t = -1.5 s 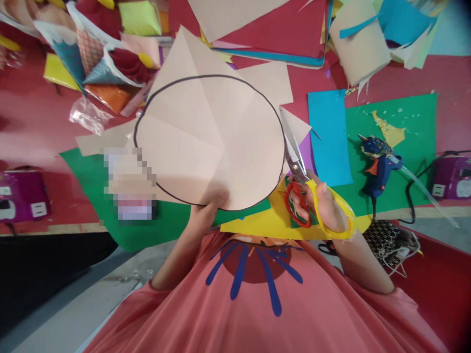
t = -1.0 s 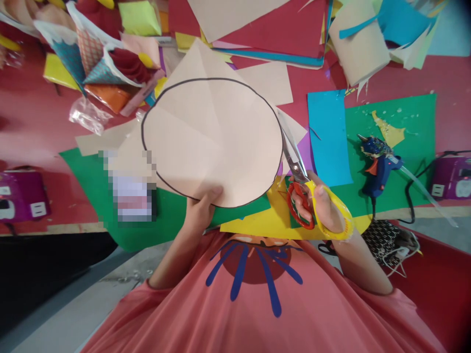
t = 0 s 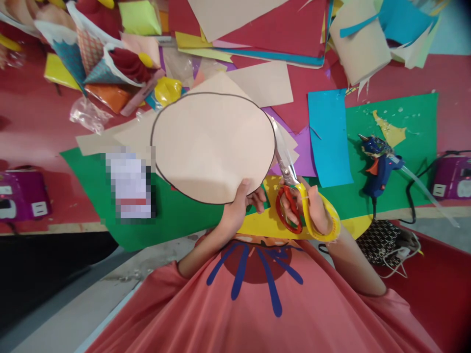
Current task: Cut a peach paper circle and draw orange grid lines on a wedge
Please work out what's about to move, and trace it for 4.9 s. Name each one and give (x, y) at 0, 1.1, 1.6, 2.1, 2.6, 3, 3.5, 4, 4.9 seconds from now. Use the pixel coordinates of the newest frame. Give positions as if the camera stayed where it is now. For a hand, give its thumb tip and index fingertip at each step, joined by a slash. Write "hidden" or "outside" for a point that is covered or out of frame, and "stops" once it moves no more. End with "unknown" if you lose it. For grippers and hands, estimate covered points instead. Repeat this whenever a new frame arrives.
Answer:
peach paper with black circle outline: (213, 146) (198, 143) (197, 140) (193, 136) (200, 140) (201, 140) (202, 140) (203, 139) (199, 136)
left hand: (253, 175)/(261, 197) (250, 183)/(258, 205) (247, 182)/(254, 207) (239, 182)/(246, 202) (242, 187)/(247, 211) (243, 190)/(248, 214) (243, 190)/(249, 213) (240, 189)/(245, 211) (229, 191)/(231, 208)
right hand: (311, 182)/(290, 208) (310, 181)/(288, 197) (308, 185)/(288, 192) (306, 188)/(288, 191) unknown

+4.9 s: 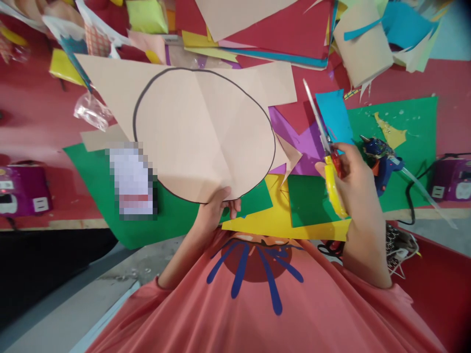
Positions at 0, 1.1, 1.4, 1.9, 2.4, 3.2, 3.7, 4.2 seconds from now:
peach paper with black circle outline: (204, 134) (228, 136) (234, 136) (247, 119) (233, 128) (230, 142) (213, 128) (201, 120)

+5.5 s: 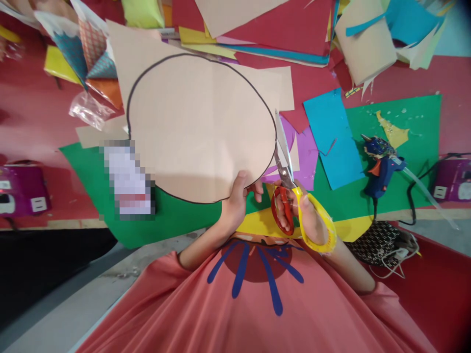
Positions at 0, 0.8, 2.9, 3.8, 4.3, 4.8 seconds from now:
peach paper with black circle outline: (201, 127) (195, 128) (213, 125) (211, 127) stops
scissors with red and yellow handles: (288, 183) (288, 182) hidden (299, 178) stops
left hand: (244, 168)/(259, 190) (246, 172)/(260, 194) (249, 176)/(256, 203) (249, 176)/(254, 205) (243, 178)/(250, 203) (241, 181)/(249, 202)

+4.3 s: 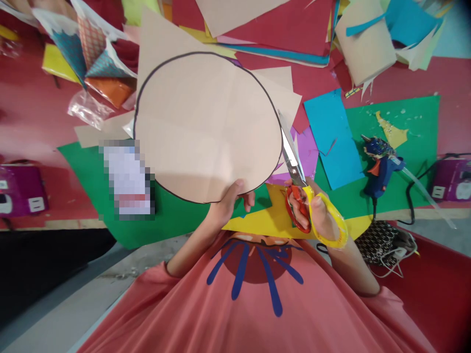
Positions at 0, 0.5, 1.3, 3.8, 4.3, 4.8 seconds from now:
peach paper with black circle outline: (208, 126) (209, 129) (212, 133) (207, 133) (205, 134) (210, 138)
left hand: (243, 178)/(250, 203) (241, 181)/(249, 202) (241, 190)/(244, 218) (258, 181)/(265, 201) (255, 183)/(261, 203) (251, 185)/(257, 207)
right hand: (316, 194)/(293, 200) (330, 196)/(294, 203) (319, 187)/(297, 205) (320, 194)/(287, 201) (315, 196)/(291, 202) (325, 192)/(291, 202)

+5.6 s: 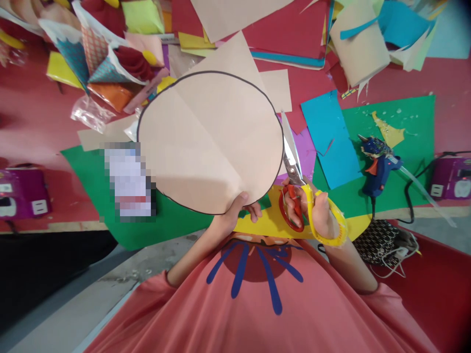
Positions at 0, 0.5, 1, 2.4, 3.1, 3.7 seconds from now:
peach paper with black circle outline: (210, 142) (208, 139) (207, 136) (215, 133) (238, 124) (202, 121)
scissors with red and yellow handles: (297, 178) (298, 179) (299, 179) (313, 149) (316, 150) (312, 151)
left hand: (251, 190)/(255, 215) (245, 190)/(250, 213) (242, 187)/(247, 213) (229, 185)/(228, 205) (215, 177)/(241, 175) (236, 170)/(243, 175)
right hand: (319, 192)/(290, 198) (321, 191)/(287, 195) (323, 194)/(289, 197) (312, 164)/(318, 141) (285, 150)/(289, 157) (316, 162)/(324, 144)

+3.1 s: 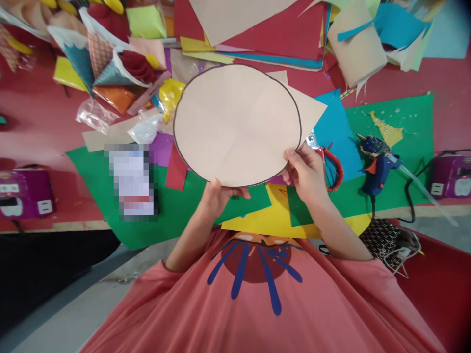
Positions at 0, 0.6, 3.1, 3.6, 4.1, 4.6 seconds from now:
peach paper with black circle outline: (238, 125) (203, 122) (208, 139) (206, 142) (205, 142) (204, 131)
scissors with red and yellow handles: (315, 149) (311, 150) (290, 181) (290, 180) (292, 179) (295, 175)
left hand: (216, 176)/(241, 174) (237, 169)/(243, 174) (249, 172)/(264, 189) (252, 176)/(265, 191) (253, 175)/(266, 191) (246, 166)/(257, 181)
right hand: (284, 149)/(289, 157) (316, 161)/(323, 144) (303, 189)/(277, 189) (303, 187)/(280, 188) (300, 185)/(285, 192) (303, 176)/(293, 188)

